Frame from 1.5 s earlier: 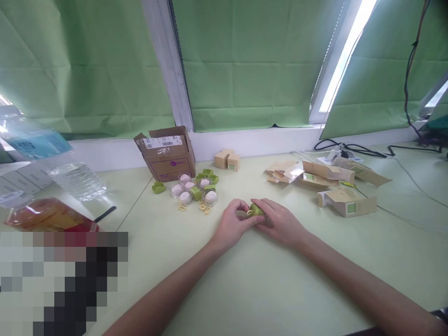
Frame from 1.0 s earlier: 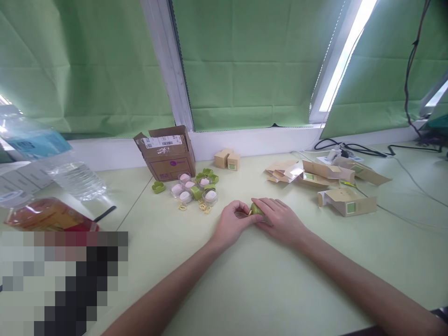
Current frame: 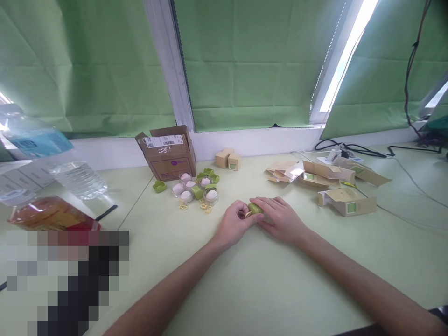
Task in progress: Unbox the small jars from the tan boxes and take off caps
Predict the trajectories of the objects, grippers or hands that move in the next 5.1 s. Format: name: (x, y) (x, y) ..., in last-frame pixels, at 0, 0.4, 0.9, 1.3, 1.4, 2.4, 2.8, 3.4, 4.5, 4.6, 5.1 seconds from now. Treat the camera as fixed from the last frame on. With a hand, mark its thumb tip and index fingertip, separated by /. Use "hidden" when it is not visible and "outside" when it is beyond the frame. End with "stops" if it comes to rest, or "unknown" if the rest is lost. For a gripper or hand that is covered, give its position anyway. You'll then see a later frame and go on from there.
green jar cap: (254, 208) (238, 202) (244, 204) (252, 202) (250, 204) (249, 211) (249, 209) (250, 206) (239, 199) stops
small clear jar: (264, 206) (268, 197) (256, 204) (258, 213) hidden hidden hidden hidden (250, 212) (251, 210) (254, 208)
pale pink ball: hidden (244, 199) (251, 203) (258, 205) (256, 208) (257, 212) (256, 211) (257, 208) (250, 211) (251, 209) (255, 206)
left hand: (265, 215)/(245, 216) (241, 195)/(238, 202) (245, 199)/(239, 206) (255, 209)/(246, 198) (258, 211)/(249, 197) (252, 213)/(258, 202) (251, 211)/(259, 202) (254, 205)/(256, 203) (234, 191)/(238, 192) stops
right hand: (257, 217)/(250, 203) (264, 203)/(268, 190) (261, 206)/(260, 197) (259, 212)/(255, 200) (260, 213)/(253, 200) (258, 216)/(253, 209) (258, 217)/(252, 210) (259, 214)/(255, 205) (253, 216)/(249, 207) (253, 215)/(249, 205) (255, 210)/(253, 203)

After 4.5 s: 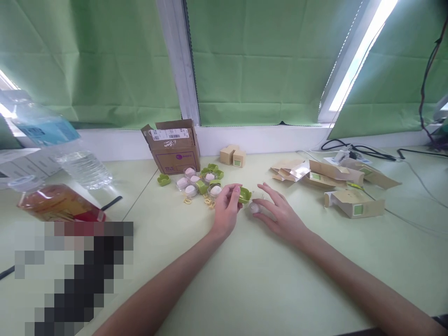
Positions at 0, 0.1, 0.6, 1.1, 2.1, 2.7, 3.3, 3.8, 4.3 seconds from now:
green jar cap: (244, 195) (245, 195) (244, 196) (262, 203) (265, 204) (262, 204) (258, 203) (259, 204) (252, 202)
yellow ring pin: hidden hidden hidden hidden (257, 198) hidden hidden hidden (272, 193)
left hand: (240, 187)/(243, 188) (241, 187)/(244, 188) (241, 186)/(244, 189) (260, 204)/(257, 192) (257, 200)/(258, 206) (256, 201)/(255, 214) (263, 205)/(266, 206) (264, 206)/(266, 200) unknown
right hand: (258, 213)/(254, 204) (258, 212)/(254, 202) (260, 207)/(258, 200) (261, 213)/(259, 193) (267, 211)/(262, 193) (264, 213)/(261, 193) (264, 213)/(260, 194) (265, 209)/(261, 208) (277, 197)/(274, 198)

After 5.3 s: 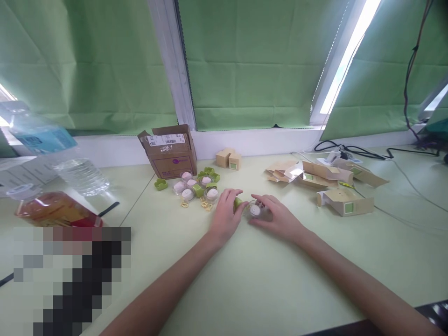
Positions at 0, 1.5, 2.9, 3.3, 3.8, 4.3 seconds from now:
green jar cap: (238, 203) (212, 192) stops
small clear jar: (255, 211) (222, 192) stops
pale pink ball: (255, 210) (222, 191) stops
small tan box: (234, 162) (229, 158) (255, 197) (256, 203) (255, 207) (262, 202)
left hand: (244, 202)/(244, 194) (246, 211)/(247, 199) (251, 205)/(249, 198) (254, 210)/(251, 203) (246, 216)/(248, 205) (242, 215)/(256, 212)
right hand: (252, 221)/(251, 198) (224, 162)/(232, 157) (251, 213)/(249, 198) (247, 219)/(246, 199) (248, 223)/(243, 205) (252, 219)/(253, 200)

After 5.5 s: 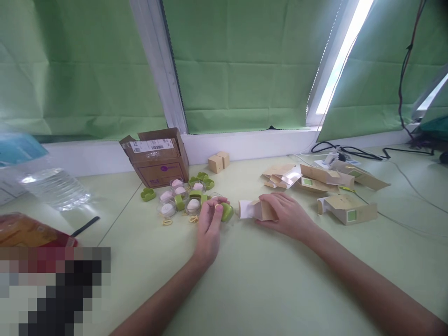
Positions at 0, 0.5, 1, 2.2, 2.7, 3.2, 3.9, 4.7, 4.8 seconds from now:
small tan box: (263, 210) (269, 197) (260, 211) (259, 215) (260, 214) (259, 212) (268, 205) (264, 210) (263, 213)
left hand: (223, 206)/(224, 210) (231, 209)/(228, 207) (251, 228)/(245, 210) (249, 232)/(243, 233) (250, 228)/(246, 222) (252, 228)/(242, 232) (254, 233)/(244, 214) (252, 231)/(241, 221) (251, 233)/(243, 218)
right hand: (257, 222)/(260, 203) (269, 196)/(267, 189) (261, 211)/(251, 205) (260, 217)/(248, 212) (261, 217)/(251, 209) (261, 217)/(249, 209) (269, 221)/(259, 201) (272, 219)/(256, 209) (273, 222)/(255, 211)

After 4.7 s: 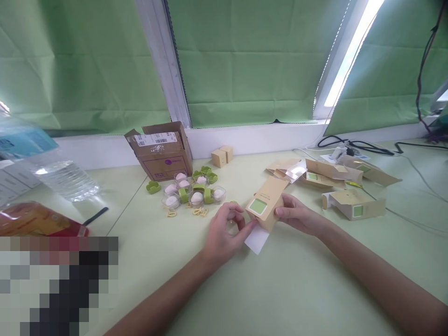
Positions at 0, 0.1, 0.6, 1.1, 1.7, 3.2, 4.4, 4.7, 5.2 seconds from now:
small tan box: (266, 203) (265, 206) (261, 213) (260, 208) (263, 204) (251, 209) (298, 181) stops
green jar cap: hidden hidden (233, 205) hidden hidden hidden (245, 218) (247, 214) (248, 213)
small clear jar: (232, 225) hidden hidden hidden hidden hidden hidden (255, 220) (254, 216)
left hand: (254, 224)/(243, 214) (253, 225)/(245, 210) (256, 236)/(253, 203) (255, 231)/(247, 197) (256, 224)/(248, 205) (251, 214)/(250, 218) (258, 225)/(238, 211) (256, 220)/(243, 215) (257, 222)/(241, 220)
right hand: (274, 212)/(259, 202) (275, 215)/(257, 204) (271, 219)/(254, 203) (268, 220)/(255, 195) (261, 222)/(256, 213) (259, 213)/(250, 212) (248, 230)/(238, 207) (250, 223)/(243, 205) (250, 224)/(239, 208)

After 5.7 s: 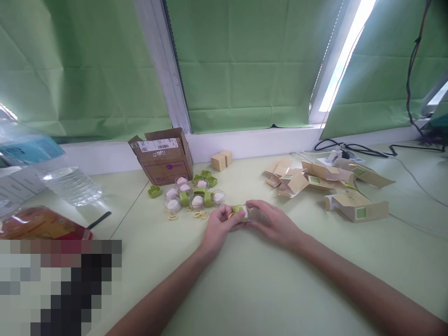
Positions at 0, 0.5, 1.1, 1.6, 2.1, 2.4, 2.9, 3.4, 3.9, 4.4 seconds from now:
green jar cap: (237, 211) (231, 211) (248, 210) (245, 208) (244, 212) (247, 210) (234, 202) (234, 204) (236, 218) (240, 218)
pale pink ball: (244, 212) (238, 210) (255, 214) (251, 215) (250, 217) (253, 213) (257, 203) (249, 210) hidden hidden
yellow ring pin: (232, 213) (222, 206) (241, 205) hidden hidden hidden hidden hidden (247, 221) (248, 219)
left hand: (245, 213)/(229, 220) (235, 204)/(228, 210) (252, 219)/(243, 210) (249, 214)/(250, 217) (244, 212)/(245, 230) (245, 212)/(249, 230) (230, 201)/(232, 213) (228, 201)/(230, 212) (234, 208)/(239, 225) (236, 206)/(240, 218)
right hand: (249, 223)/(246, 205) (248, 222)/(249, 197) (251, 221)/(253, 206) (252, 220)/(248, 210) (249, 225)/(246, 211) (252, 222)/(247, 209) (255, 212)/(253, 198) (248, 216)/(245, 201) (253, 223)/(242, 216) (250, 221)/(248, 227)

